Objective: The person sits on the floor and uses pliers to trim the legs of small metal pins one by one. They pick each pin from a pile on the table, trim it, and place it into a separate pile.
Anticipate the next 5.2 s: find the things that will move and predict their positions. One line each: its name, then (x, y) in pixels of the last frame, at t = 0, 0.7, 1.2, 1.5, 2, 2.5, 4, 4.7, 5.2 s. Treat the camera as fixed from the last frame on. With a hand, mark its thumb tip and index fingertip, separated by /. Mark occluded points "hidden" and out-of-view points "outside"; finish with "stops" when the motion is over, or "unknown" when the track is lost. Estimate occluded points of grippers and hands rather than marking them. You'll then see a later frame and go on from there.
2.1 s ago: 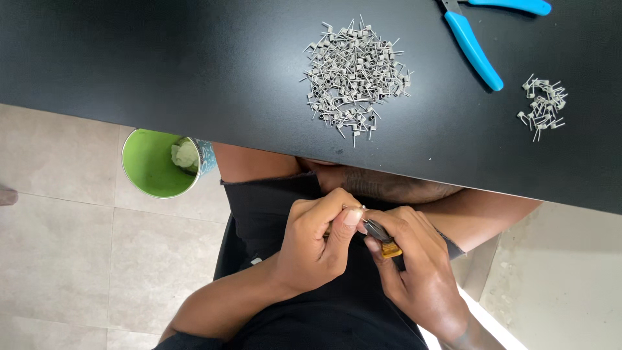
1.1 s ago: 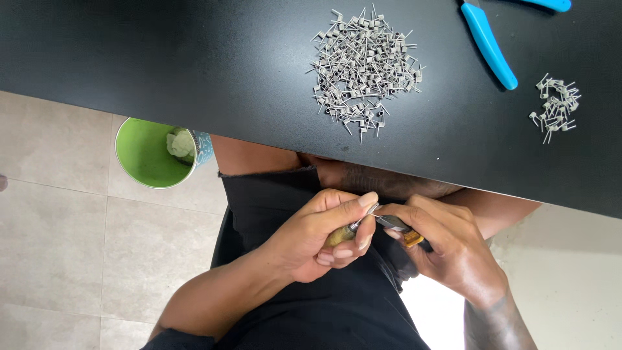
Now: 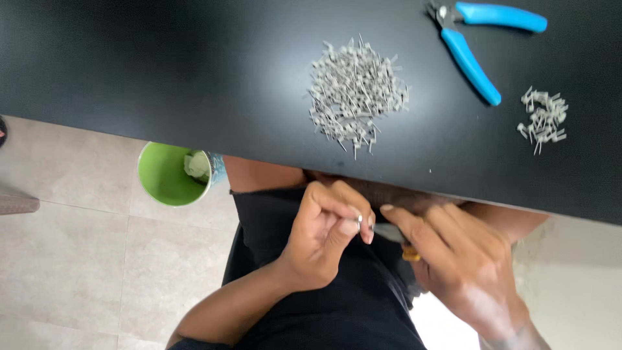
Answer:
yellow and black pliers: (406, 245) (367, 268) (370, 266) (371, 267) (386, 271) (361, 275) (394, 292) (357, 258) (356, 259)
yellow-handled metal rod tool: (354, 225) (305, 254) (310, 268) (311, 267) (309, 269) (308, 266) (288, 242) (308, 228) (304, 231)
small coiled metal pin: (362, 222) (315, 254) (315, 270) (315, 270) (312, 275) (313, 272) (322, 260) (339, 225) (336, 227)
left hand: (351, 222)/(349, 217) (302, 245)/(296, 244) (310, 261)/(308, 261) (316, 257)/(309, 260) (307, 270)/(309, 265) (305, 267)/(301, 264) (318, 252)/(320, 251) (333, 220)/(321, 233) (325, 221)/(315, 233)
right hand: (408, 228)/(388, 210) (390, 247)/(351, 220) (366, 242)/(346, 220) (368, 241)/(343, 221) (390, 263)/(366, 221) (376, 259)/(342, 230) (385, 269)/(367, 241) (338, 263)/(333, 243) (337, 258)/(335, 242)

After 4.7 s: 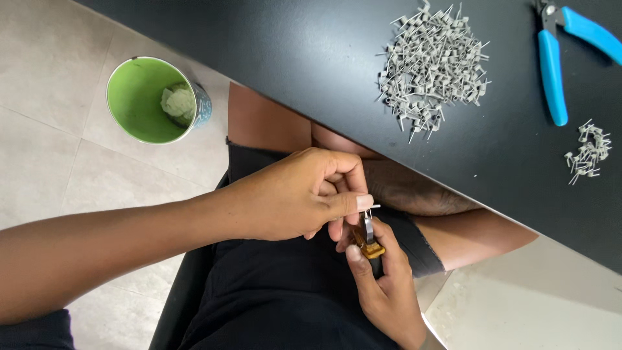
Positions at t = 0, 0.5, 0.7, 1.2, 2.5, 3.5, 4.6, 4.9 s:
yellow and black pliers: (372, 246) (368, 247) (363, 249) (360, 260) (509, 212) (468, 158) (467, 246) (435, 255)
yellow-handled metal rod tool: (342, 205) (336, 208) (331, 210) (323, 222) (387, 259) (370, 247) (391, 218) (397, 220)
small coiled metal pin: (369, 209) (362, 209) (357, 213) (347, 223) hidden hidden hidden hidden
small coiled metal pin: hidden hidden hidden hidden hidden (439, 126) (432, 212) (431, 215)
left hand: (374, 203)/(357, 214) (363, 202)/(348, 212) (357, 207)/(344, 214) (348, 216)/(333, 225) (415, 274)/(390, 277) (392, 272)/(400, 256) (419, 228)/(428, 204) (425, 229)/(422, 217)
right hand: (353, 247)/(347, 225) (349, 241)/(347, 224) (344, 247)/(340, 228) (343, 258)/(336, 235) (508, 189)/(504, 185) (453, 139)/(471, 136) (436, 243)/(473, 229) (416, 247)/(416, 223)

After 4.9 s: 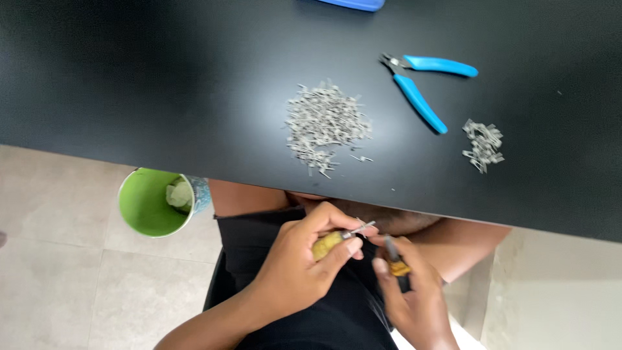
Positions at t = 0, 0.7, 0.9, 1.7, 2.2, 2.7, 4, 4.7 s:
yellow and black pliers: (398, 264) (384, 268) (384, 279) (415, 327) (410, 309) (388, 278) (403, 274) (401, 269)
yellow-handled metal rod tool: (334, 241) (337, 243) (334, 251) outside outside (341, 257) (351, 265) (354, 244)
small coiled metal pin: (361, 229) (364, 234) (365, 247) (363, 349) (372, 349) (367, 243) (372, 249) (364, 237)
left hand: (357, 243)/(356, 233) (358, 236)/(358, 237) (365, 241)/(351, 261) outside (371, 344)/outside (364, 244)/(366, 258) (374, 238)/(364, 277) (360, 243)/(362, 235)
right hand: (379, 262)/(375, 240) (362, 264)/(353, 253) (362, 274)/(357, 265) (408, 336)/(374, 311) (390, 298)/(379, 285) (372, 271)/(364, 252) (390, 262)/(381, 252) (394, 260)/(381, 247)

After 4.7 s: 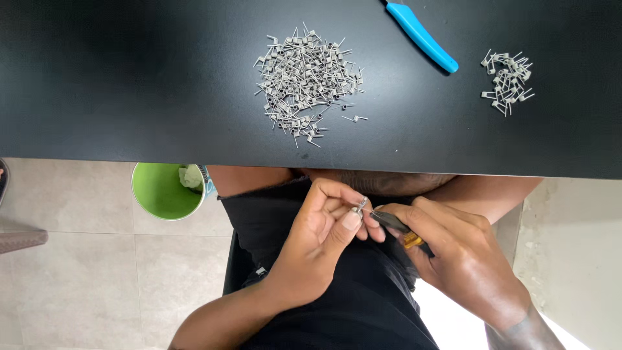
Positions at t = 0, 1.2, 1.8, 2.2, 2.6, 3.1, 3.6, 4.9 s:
yellow and black pliers: (408, 235) (365, 260) (360, 262) (376, 266) (357, 268) (354, 267) (348, 278) (365, 261)
yellow-handled metal rod tool: (350, 216) (298, 260) (301, 263) (297, 267) (299, 265) (299, 263) (283, 273) (293, 228)
small coiled metal pin: (363, 205) (305, 259) (305, 264) (302, 270) (305, 268) (305, 266) (289, 277) (317, 218)
left hand: (355, 215)/(359, 204) (294, 254)/(291, 254) (300, 255)/(301, 257) (295, 264)/(298, 261) (296, 269)/(296, 263) (296, 264)/(296, 261) (286, 263)/(282, 269) (320, 208)/(310, 227)
right hand: (400, 226)/(384, 214) (373, 224)/(338, 210) (357, 234)/(333, 214) (380, 238)/(352, 213) (373, 247)/(333, 224) (372, 250)/(330, 225) (348, 260)/(327, 236) (345, 264)/(336, 240)

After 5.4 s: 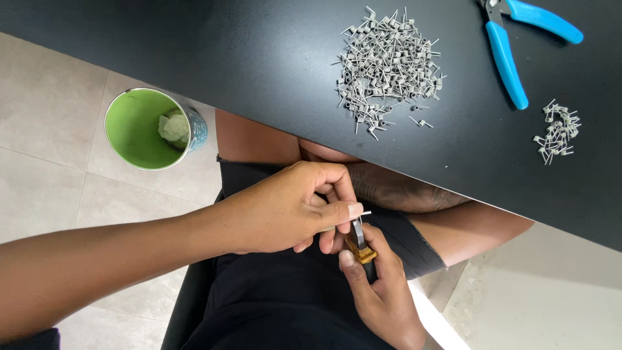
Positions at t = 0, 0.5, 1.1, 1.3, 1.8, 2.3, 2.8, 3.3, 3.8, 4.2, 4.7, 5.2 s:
yellow and black pliers: (363, 252) (360, 251) (362, 254) (370, 257) (518, 286) (567, 154) (492, 171) (520, 258) (411, 240) (393, 237) (392, 239) (403, 248)
yellow-handled metal rod tool: (335, 216) (332, 213) (327, 213) (333, 216) (437, 181) (382, 264) (381, 255) (408, 229) (359, 200) (348, 203) (351, 198) (355, 214)
small coiled metal pin: (357, 217) (354, 214) (349, 217) (353, 220) (531, 157) hidden hidden hidden hidden hidden hidden hidden
small coiled metal pin: (421, 122) (421, 122) (421, 122) (421, 122) (421, 122) (421, 122) (448, 128) (450, 226) (394, 190) (378, 196) (374, 192) (380, 209)
left hand: (361, 208)/(348, 221) (355, 207)/(342, 215) (351, 209)/(334, 220) (359, 212)/(338, 219) (466, 171)/(461, 166) (414, 275)/(398, 293) (416, 268)/(408, 271) (440, 247)/(470, 211) (388, 207)/(391, 194) (374, 208)/(376, 200) (365, 199)/(370, 190) (377, 214)/(374, 210)
right hand: (345, 252)/(337, 234) (344, 248)/(343, 228) (343, 252)/(338, 227) (352, 254)/(345, 232) (494, 275)/(493, 250) (543, 131)/(574, 149) (464, 133)/(474, 134) (452, 227)/(467, 225) (390, 241)/(404, 210) (374, 233)/(371, 209) (374, 234)/(367, 215) (382, 241)/(376, 227)

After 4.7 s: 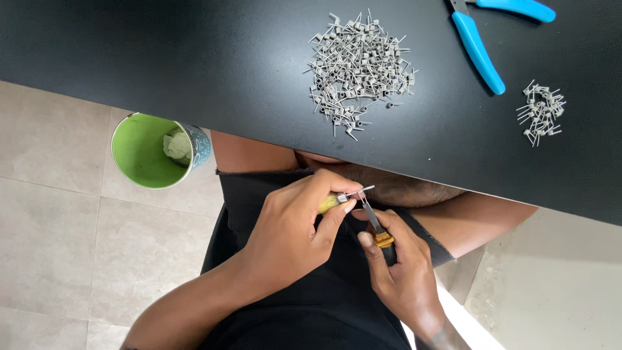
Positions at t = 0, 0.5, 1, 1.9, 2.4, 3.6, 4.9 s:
yellow and black pliers: (383, 237) (395, 245) (394, 244) (427, 314) (409, 290) (392, 250) (409, 246)
yellow-handled metal rod tool: (333, 201) (339, 217) (333, 218) (361, 340) (351, 333) (341, 229) (351, 240)
small coiled metal pin: (361, 192) (368, 209) (371, 210) (377, 328) (362, 317) (367, 215) (373, 222)
left hand: (347, 201)/(351, 192) (359, 215)/(359, 210) (365, 208)/(360, 216) (361, 342)/outside (365, 323)/(326, 337) (368, 215)/(367, 233) (377, 209)/(370, 253)
right hand: (364, 234)/(357, 216) (374, 240)/(368, 226) (373, 241)/(370, 225) (424, 313)/(381, 283) (391, 273)/(385, 269) (373, 240)/(369, 225) (396, 234)/(384, 225)

